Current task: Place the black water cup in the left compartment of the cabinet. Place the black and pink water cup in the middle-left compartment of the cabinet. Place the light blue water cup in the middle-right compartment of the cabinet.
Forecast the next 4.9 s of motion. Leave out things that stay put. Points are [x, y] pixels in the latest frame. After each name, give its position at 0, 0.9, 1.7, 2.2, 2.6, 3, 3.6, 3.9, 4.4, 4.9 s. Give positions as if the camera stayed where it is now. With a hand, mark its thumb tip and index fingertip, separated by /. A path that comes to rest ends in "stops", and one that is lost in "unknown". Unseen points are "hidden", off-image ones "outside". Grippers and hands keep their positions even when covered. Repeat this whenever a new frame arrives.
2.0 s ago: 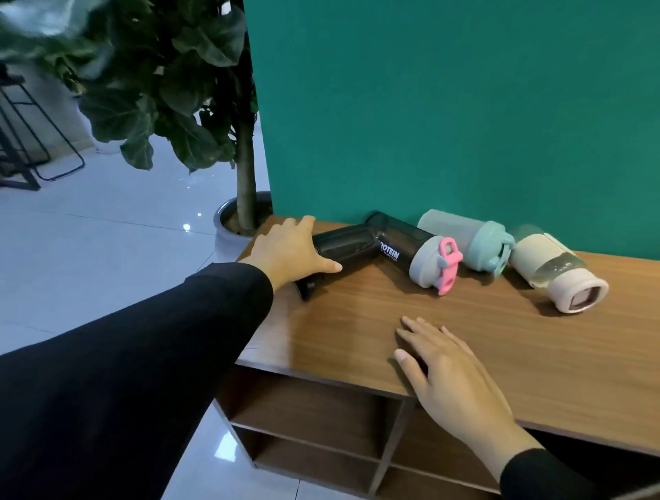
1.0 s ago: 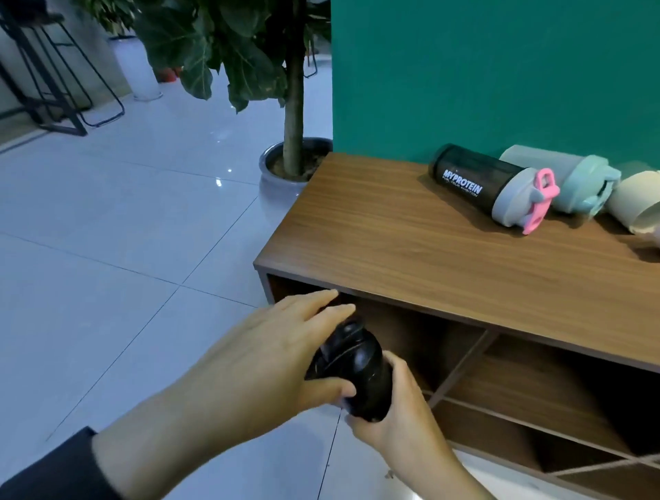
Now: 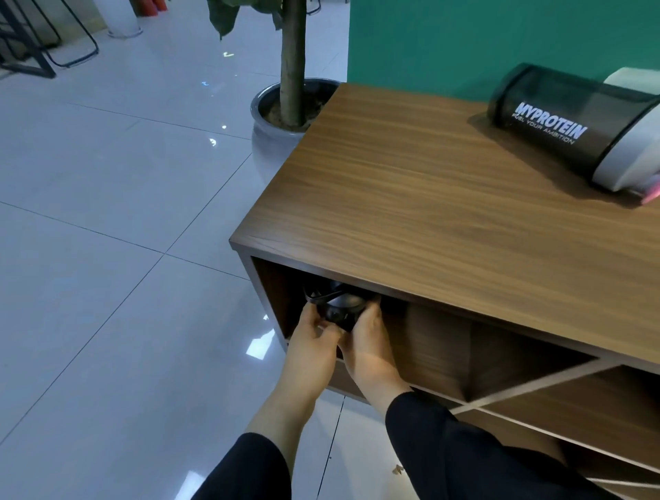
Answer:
black shaker cup with grey and pink lid: [580, 126] [593, 122] [558, 490] [449, 409] [444, 344] [438, 330] stops
translucent cup with light blue lid: [636, 80] [636, 80] [636, 80] [636, 80] [636, 80] [636, 80] [636, 80] [636, 80] outside outside
left hand: [334, 332]/[336, 304] [399, 374]/[407, 375] [313, 357]/[405, 383] [397, 358]/[390, 374] [369, 347]/[368, 322] [406, 347]/[411, 310] [409, 362]/[428, 363] [429, 365]/[448, 375] [424, 361]/[441, 372] [488, 427]/[557, 437]
right hand: [354, 309]/[344, 307] [656, 128]/outside outside [420, 472]/[516, 405] [411, 361]/[466, 330] [406, 344]/[455, 309] outside outside [655, 147]/outside outside

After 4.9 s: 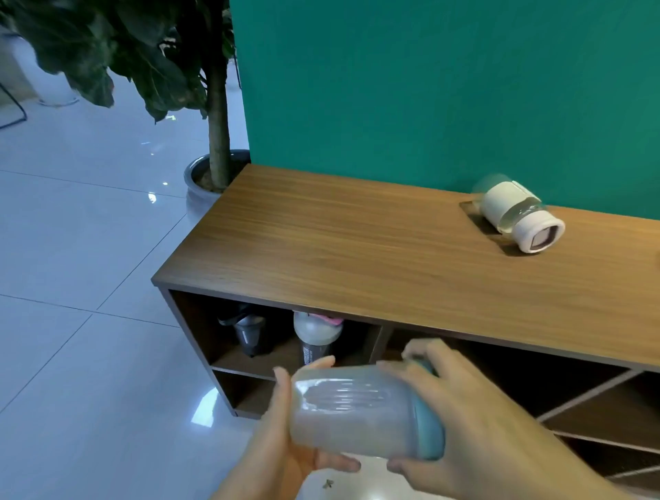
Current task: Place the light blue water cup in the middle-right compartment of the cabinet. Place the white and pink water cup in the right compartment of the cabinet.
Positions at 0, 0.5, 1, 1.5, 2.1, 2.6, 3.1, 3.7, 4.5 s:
translucent cup with light blue lid: [367, 412] [422, 427] [426, 363] [411, 357] stops
white and pink glass cup: [517, 211] [517, 211] [517, 211] [517, 211] [517, 211] [516, 212] [483, 453] [500, 388] [497, 374]
left hand: [288, 358]/[346, 370] [368, 405]/[381, 401] [362, 406]/[369, 404] [359, 407]/[369, 396] [367, 393]/[379, 384] [373, 394]/[384, 385] [421, 394]/[435, 408] [445, 399]/[425, 403] [478, 410]/[451, 369]
right hand: [385, 478]/[366, 354] [430, 461]/[457, 411] [419, 382]/[446, 345] [401, 369]/[423, 340] [535, 271]/[557, 252] [510, 226]/[548, 211] outside/[524, 421] [481, 390]/[514, 360] [488, 374]/[531, 360]

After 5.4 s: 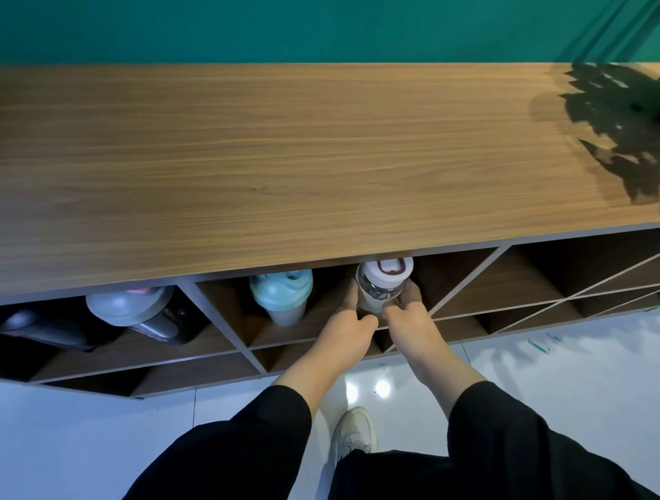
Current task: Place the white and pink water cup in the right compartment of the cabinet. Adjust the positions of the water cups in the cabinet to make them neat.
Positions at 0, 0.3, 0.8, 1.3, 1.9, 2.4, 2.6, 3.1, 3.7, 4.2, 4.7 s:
black shaker cup with grey and pink lid: [139, 312] [139, 312] [139, 312] [139, 312] [139, 312] [139, 312] [139, 312] [138, 308] [152, 308] [161, 304] [161, 303]
left hand: [372, 324]/[358, 273] [365, 333]/[345, 291] [287, 336]/[263, 300] [282, 300]/[274, 279] [281, 331]/[261, 290] [235, 361]/[254, 365] [127, 353]/[144, 345] [124, 360]/[115, 317] [144, 348]/[134, 302] [153, 341]/[148, 295] [21, 360]/[4, 337]
right hand: [384, 309]/[398, 272] [383, 317]/[390, 300] [332, 309]/[330, 271] [309, 329]/[315, 287] [304, 327]/[311, 285] [272, 395]/[271, 415] [164, 412]/[155, 389] [173, 304]/[192, 303] [173, 336]/[202, 299] [166, 346]/[202, 306] [72, 366]/[100, 317]

